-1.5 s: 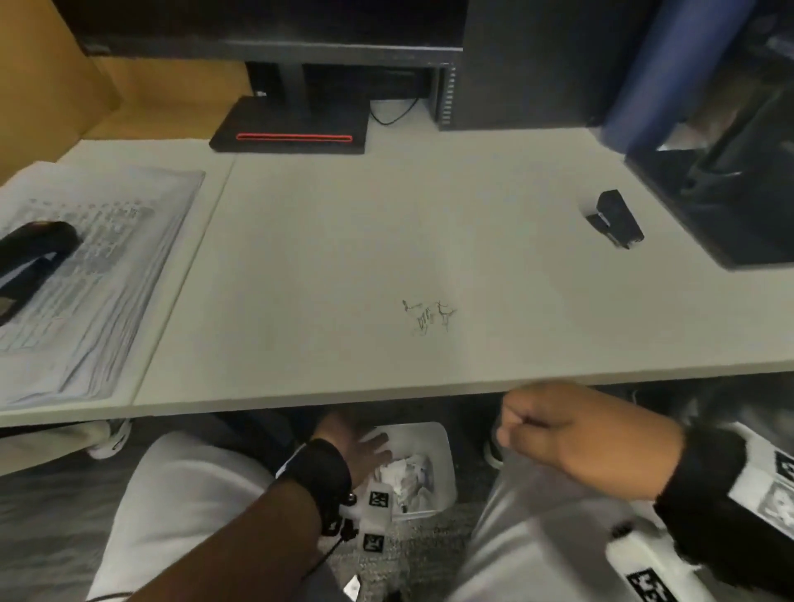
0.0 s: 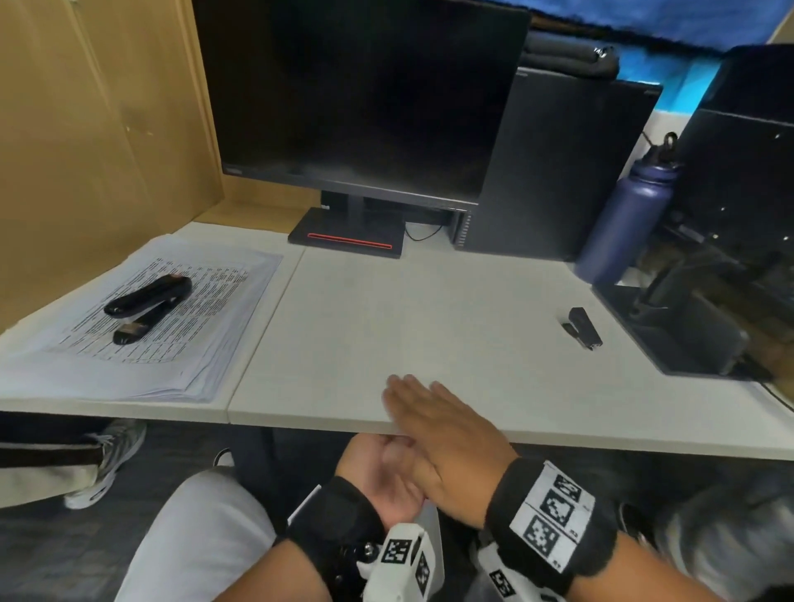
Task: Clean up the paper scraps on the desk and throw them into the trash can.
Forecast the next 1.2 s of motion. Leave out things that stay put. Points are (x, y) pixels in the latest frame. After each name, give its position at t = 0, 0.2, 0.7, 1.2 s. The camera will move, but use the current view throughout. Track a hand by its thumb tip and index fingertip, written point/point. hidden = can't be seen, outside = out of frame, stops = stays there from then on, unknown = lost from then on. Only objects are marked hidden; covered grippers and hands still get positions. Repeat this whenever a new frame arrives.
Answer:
left hand: (408, 430)/(436, 427) (407, 412)/(443, 418) (379, 487)/(402, 512) (390, 502)/(370, 516)
right hand: (385, 449)/(386, 388) (400, 499)/(391, 407) (477, 430)/(491, 377) (473, 440)/(492, 384)

